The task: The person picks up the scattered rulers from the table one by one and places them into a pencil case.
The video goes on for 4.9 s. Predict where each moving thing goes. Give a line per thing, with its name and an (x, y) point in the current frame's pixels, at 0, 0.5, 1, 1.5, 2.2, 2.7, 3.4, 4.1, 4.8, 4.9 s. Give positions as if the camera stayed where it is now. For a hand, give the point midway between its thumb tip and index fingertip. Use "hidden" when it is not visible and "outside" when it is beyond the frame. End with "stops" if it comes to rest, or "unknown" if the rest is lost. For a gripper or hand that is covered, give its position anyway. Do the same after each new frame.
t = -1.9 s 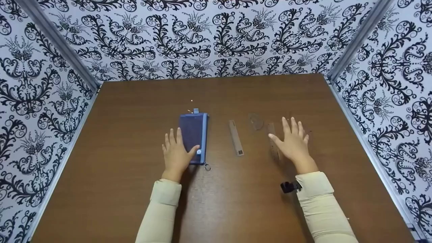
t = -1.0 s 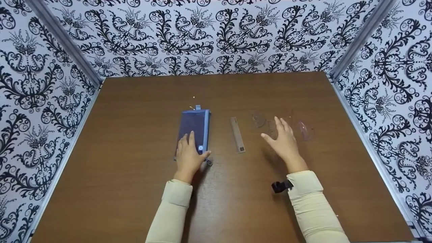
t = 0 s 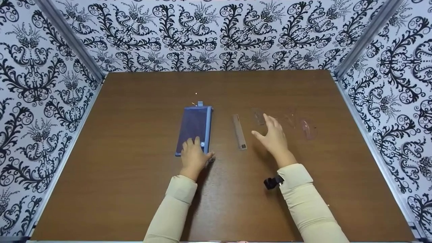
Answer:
left hand: (207, 147) (208, 149) (205, 148) (205, 147) (204, 145) (203, 144) (200, 143) stops

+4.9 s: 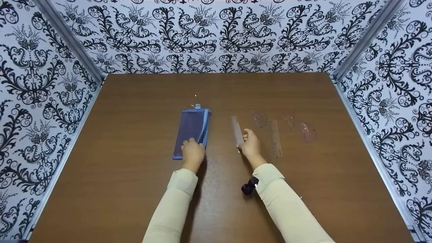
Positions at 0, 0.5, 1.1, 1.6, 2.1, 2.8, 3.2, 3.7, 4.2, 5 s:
clear ruler with dark label: (237, 133) (236, 132) (236, 132) (236, 131) (234, 132) (228, 131) (223, 131) (218, 133) (214, 133) (207, 137)
right hand: (242, 140) (243, 139) (245, 138) (244, 137) (242, 138) (233, 137) (229, 138) (224, 139) (219, 140) (211, 139)

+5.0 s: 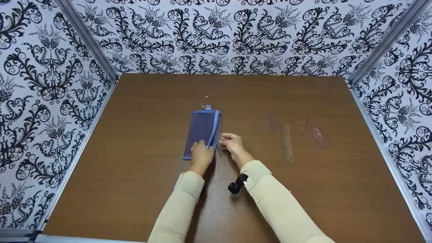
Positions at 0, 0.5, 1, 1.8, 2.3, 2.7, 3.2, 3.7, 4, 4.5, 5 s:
right hand: (221, 141) (219, 139) (216, 140) (215, 141) (214, 141) (215, 142) (215, 140) (222, 137) (226, 137) (232, 134) (240, 131)

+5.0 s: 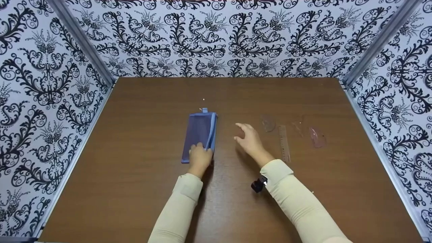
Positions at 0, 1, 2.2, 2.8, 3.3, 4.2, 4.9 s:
right hand: (237, 132) (252, 131) (272, 137) (280, 141) (286, 144) (287, 146) (288, 147)

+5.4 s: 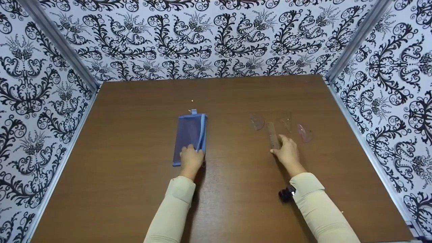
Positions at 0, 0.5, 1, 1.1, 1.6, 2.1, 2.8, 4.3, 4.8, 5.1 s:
clear yellowish straight ruler: (274, 140) (274, 139) (274, 139) (273, 139) (273, 138) (274, 138) (276, 136) (263, 134) (252, 134) (247, 134)
right hand: (277, 144) (277, 145) (277, 145) (277, 145) (277, 146) (278, 145) (280, 144) (268, 140) (257, 140) (252, 140)

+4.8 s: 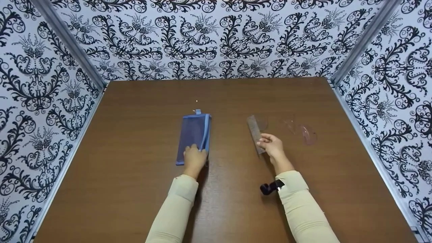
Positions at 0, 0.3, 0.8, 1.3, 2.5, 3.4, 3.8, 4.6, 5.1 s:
clear yellowish straight ruler: (256, 134) (250, 135) (242, 135) (236, 136) (221, 140) (213, 141) (211, 141) (209, 144) (208, 146)
right hand: (261, 141) (256, 141) (248, 142) (242, 142) (226, 147) (217, 145) (215, 144) (211, 143) (210, 143)

